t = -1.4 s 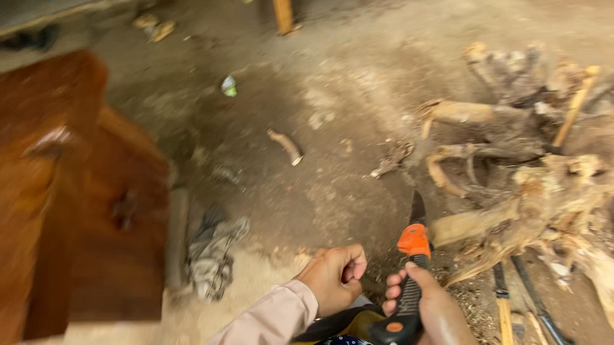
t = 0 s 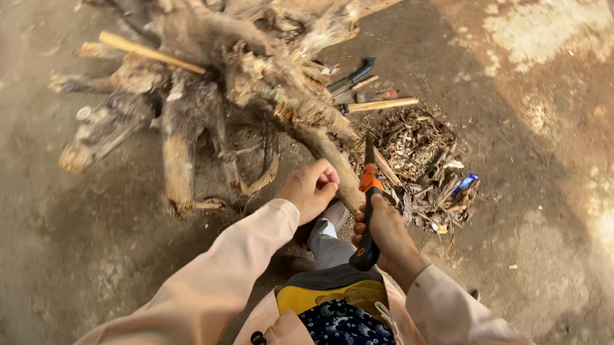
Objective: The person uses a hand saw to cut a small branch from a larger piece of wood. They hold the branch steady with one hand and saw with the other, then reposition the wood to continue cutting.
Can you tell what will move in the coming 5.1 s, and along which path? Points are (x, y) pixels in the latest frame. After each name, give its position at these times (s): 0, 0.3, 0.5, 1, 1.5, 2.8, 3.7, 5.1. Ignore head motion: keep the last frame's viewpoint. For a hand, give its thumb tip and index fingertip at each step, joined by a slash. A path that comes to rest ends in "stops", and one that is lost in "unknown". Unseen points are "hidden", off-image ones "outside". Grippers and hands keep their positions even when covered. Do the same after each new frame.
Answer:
orange and black folding hand saw: (370, 189) (354, 195) (342, 197) (335, 214) (348, 206) (339, 226) (333, 228) (339, 227)
left hand: (333, 185)/(333, 180) (326, 161)/(326, 154) (314, 158)/(322, 137) (305, 169)/(337, 147) (315, 179)/(339, 156) (319, 178)/(342, 159) (314, 172)/(340, 158) (319, 173)/(342, 158)
right hand: (374, 197)/(363, 209) (350, 199)/(342, 210) (333, 203)/(326, 217) (325, 221)/(319, 242) (341, 209)/(324, 229) (333, 228)/(321, 249) (328, 226)/(322, 247) (331, 231)/(327, 253)

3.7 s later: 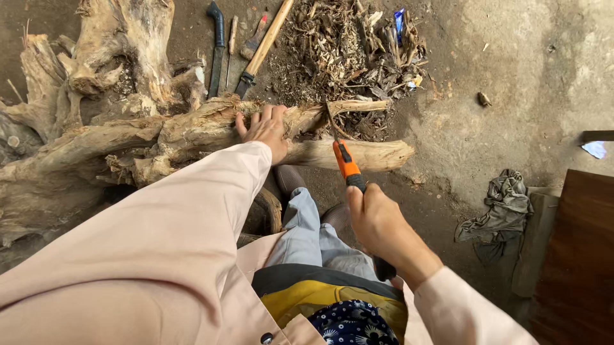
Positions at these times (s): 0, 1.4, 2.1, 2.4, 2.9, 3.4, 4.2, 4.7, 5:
orange and black folding hand saw: (350, 172) (353, 165) (343, 133) (346, 138) (343, 132) (339, 126) (353, 168) (348, 178) (340, 146)
right hand: (347, 175)/(359, 193) (352, 176)/(367, 192) (346, 156)/(352, 182) (348, 153)/(358, 175) (343, 147)/(349, 170) (340, 143)/(345, 172) (355, 183)/(369, 200) (347, 195)/(361, 209) (339, 174)/(348, 180)

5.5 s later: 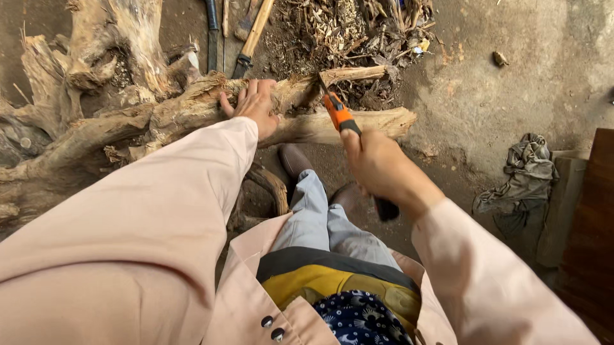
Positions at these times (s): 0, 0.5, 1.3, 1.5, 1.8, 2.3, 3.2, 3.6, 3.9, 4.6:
orange and black folding hand saw: (342, 118) (373, 67) (265, 57) (249, 62) (246, 67) (245, 59) (399, 118) (412, 187) (351, 138) (341, 133)
left hand: (277, 121)/(273, 84) (316, 94)/(304, 93) (270, 75)/(251, 75) (258, 81)/(239, 84) (255, 82)/(236, 82) (256, 76)/(238, 81) (346, 155)/(314, 113) (252, 130)/(226, 98) (252, 137)/(233, 102) (251, 141)/(237, 103)
right hand: (344, 145)/(355, 174) (359, 105)/(375, 105) (335, 47)/(355, 82) (336, 44)/(346, 83) (334, 52)/(349, 79) (333, 41)/(345, 76) (410, 142)/(386, 148) (430, 205)/(407, 226) (362, 153)/(346, 167) (355, 150)/(339, 157)

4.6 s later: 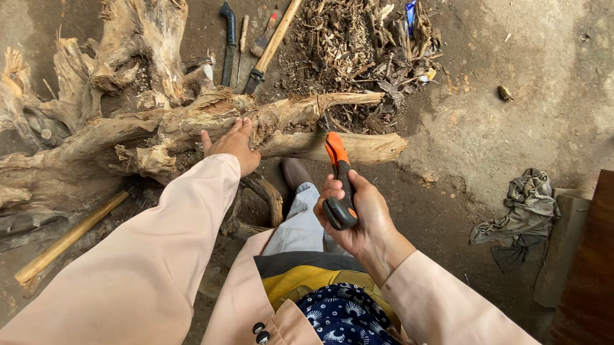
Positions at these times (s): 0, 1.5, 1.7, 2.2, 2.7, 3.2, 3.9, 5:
orange and black folding hand saw: (339, 156) (331, 145) (340, 172) (333, 147) (336, 146) (346, 172) (346, 162) (342, 149)
right hand: (351, 173)/(334, 179) (345, 162)/(331, 173) (350, 180)/(338, 192) (348, 163)/(334, 172) (351, 160)/(342, 166) (357, 170)/(347, 181) (358, 170)/(349, 177) (358, 163)/(351, 176)

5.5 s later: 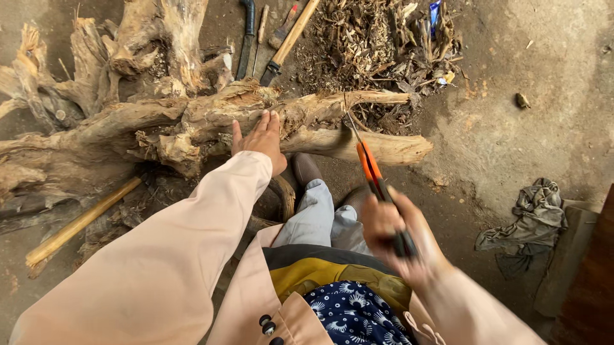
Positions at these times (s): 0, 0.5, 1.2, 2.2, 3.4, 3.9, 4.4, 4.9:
orange and black folding hand saw: (372, 172) (382, 188) (360, 142) (360, 137) (363, 152) (366, 155) (362, 144) (360, 135)
right hand: (387, 186)/(380, 198) (398, 200)/(388, 211) (374, 160)/(369, 168) (376, 150)/(367, 157) (376, 160)/(372, 171) (381, 169)/(375, 182) (378, 160)/(375, 172) (376, 149)/(367, 157)

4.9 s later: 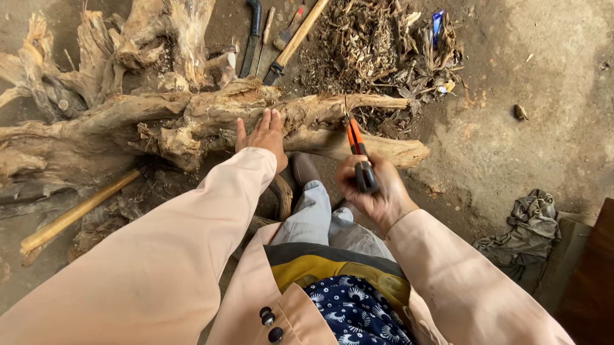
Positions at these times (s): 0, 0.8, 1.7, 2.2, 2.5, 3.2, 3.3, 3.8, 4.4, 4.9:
orange and black folding hand saw: (357, 143) (361, 149) (359, 139) (358, 131) (376, 179) (365, 160) (377, 183) (376, 178) (368, 158) (365, 148)
right hand: (372, 157)/(362, 165) (372, 160)/(366, 170) (369, 153)/(363, 156) (369, 152)/(360, 153) (389, 191)/(376, 202) (382, 175)/(374, 191) (387, 197)/(379, 212) (389, 187)/(379, 205) (382, 164)/(376, 181) (376, 157)/(372, 171)

